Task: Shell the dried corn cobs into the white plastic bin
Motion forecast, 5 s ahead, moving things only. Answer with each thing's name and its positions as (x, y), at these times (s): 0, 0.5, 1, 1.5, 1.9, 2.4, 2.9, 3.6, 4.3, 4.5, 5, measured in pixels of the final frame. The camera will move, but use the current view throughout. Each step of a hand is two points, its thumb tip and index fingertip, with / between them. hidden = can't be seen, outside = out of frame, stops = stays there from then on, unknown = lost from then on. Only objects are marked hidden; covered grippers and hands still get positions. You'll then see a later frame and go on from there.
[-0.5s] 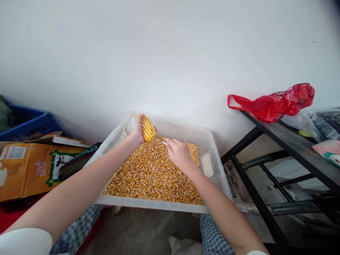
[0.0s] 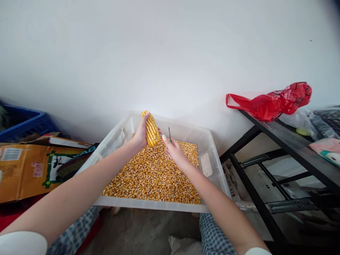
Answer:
yellow dried corn cob: (151, 130) (155, 132) (153, 132) (154, 133) (155, 134) (154, 134) (154, 133) (157, 135) (155, 135) stops
left hand: (148, 115)/(157, 122) (151, 121)/(163, 126) (145, 118)/(157, 123) (149, 120)/(161, 125) (150, 121)/(162, 125) (151, 122)/(163, 127) (149, 120)/(159, 123) (156, 122)/(162, 127) (151, 121)/(159, 127) stops
right hand: (165, 139)/(167, 147) (163, 141)/(170, 144) (165, 140)/(169, 143) (164, 140)/(168, 144) (162, 141)/(168, 144) (162, 143)/(167, 144) (165, 143)/(170, 143) (166, 148)/(164, 143) (162, 143)/(165, 144) (164, 146)/(167, 144) (163, 141)/(166, 143)

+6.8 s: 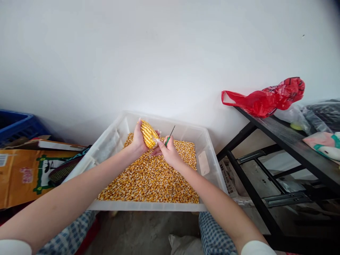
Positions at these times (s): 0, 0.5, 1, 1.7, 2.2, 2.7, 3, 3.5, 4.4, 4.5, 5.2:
yellow dried corn cob: (149, 134) (148, 129) (149, 130) (150, 131) (150, 131) (151, 132) (151, 133) (152, 132) (156, 136) (155, 136) (153, 137)
left hand: (141, 120)/(153, 126) (148, 116)/(155, 122) (150, 117)/(155, 123) (154, 120)/(155, 124) (154, 121)/(155, 124) (156, 122)/(156, 124) (158, 124)/(158, 124) (156, 120)/(158, 126) (161, 124)/(163, 131) (160, 123)/(163, 130) (157, 123)/(162, 132)
right hand: (158, 142)/(164, 143) (165, 140)/(164, 142) (165, 141)/(163, 143) (165, 140)/(166, 147) (166, 140)/(166, 146) (164, 141)/(165, 148) (163, 142)/(163, 149) (168, 135)/(166, 136) (176, 132)/(174, 138) (173, 136)/(171, 141) (167, 143)/(166, 145)

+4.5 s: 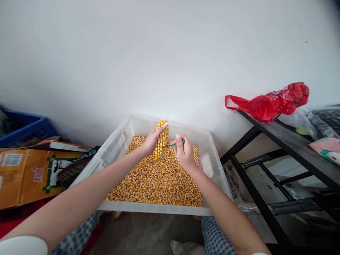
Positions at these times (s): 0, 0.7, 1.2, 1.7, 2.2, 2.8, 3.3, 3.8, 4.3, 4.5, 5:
left hand: (165, 127)/(168, 133) (162, 126)/(167, 135) (163, 126)/(167, 134) (163, 123)/(165, 130) (167, 126)/(168, 131) (160, 121)/(164, 132) stops
right hand: (178, 139)/(176, 144) (173, 145)/(172, 147) (173, 143)/(171, 147) (178, 140)/(174, 145) (184, 134)/(179, 142) (188, 134)/(181, 141) (189, 131)/(182, 138) (183, 136)/(177, 140) (180, 138)/(175, 142) stops

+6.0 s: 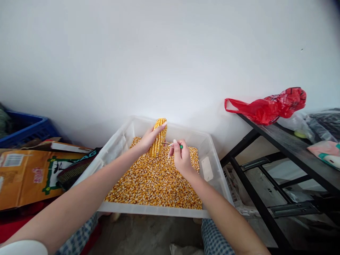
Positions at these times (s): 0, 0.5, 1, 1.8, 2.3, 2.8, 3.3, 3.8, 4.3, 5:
left hand: (164, 126)/(166, 132) (168, 129)/(168, 131) (172, 134)/(171, 135) (168, 129)/(167, 135) (172, 134)/(171, 135) (165, 127)/(166, 135) (163, 127)/(165, 134) (167, 130)/(168, 132) stops
right hand: (176, 144)/(173, 147) (176, 144)/(173, 148) (183, 137)/(178, 143) (176, 141)/(173, 145) (177, 139)/(173, 146) (184, 137)/(178, 142) (179, 140)/(175, 144) (178, 142)/(174, 148) (181, 136)/(176, 143) (177, 142)/(173, 146)

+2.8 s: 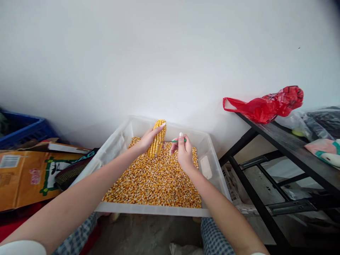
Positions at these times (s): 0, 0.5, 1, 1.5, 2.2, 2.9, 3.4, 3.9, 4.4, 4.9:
left hand: (163, 127)/(165, 135) (161, 127)/(164, 133) (165, 129)/(166, 131) (168, 130)/(168, 136) (167, 130)/(168, 135) (165, 129)/(166, 135) (164, 129)/(165, 134) (167, 131)/(167, 135) (169, 133)/(169, 141) (169, 132)/(169, 139)
right hand: (182, 137)/(176, 141) (177, 140)/(173, 143) (176, 142)/(172, 147) (179, 135)/(174, 143) (175, 141)/(171, 146) (183, 137)/(177, 142) (180, 139)/(175, 142) (173, 147)/(171, 150) (175, 145)/(173, 149) (180, 135)/(175, 143)

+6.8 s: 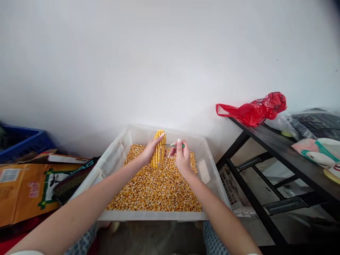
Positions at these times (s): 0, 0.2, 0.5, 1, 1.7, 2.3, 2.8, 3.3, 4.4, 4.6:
right hand: (180, 142)/(174, 146) (178, 143)/(173, 147) (177, 144)/(173, 148) (173, 150)/(171, 152) unknown

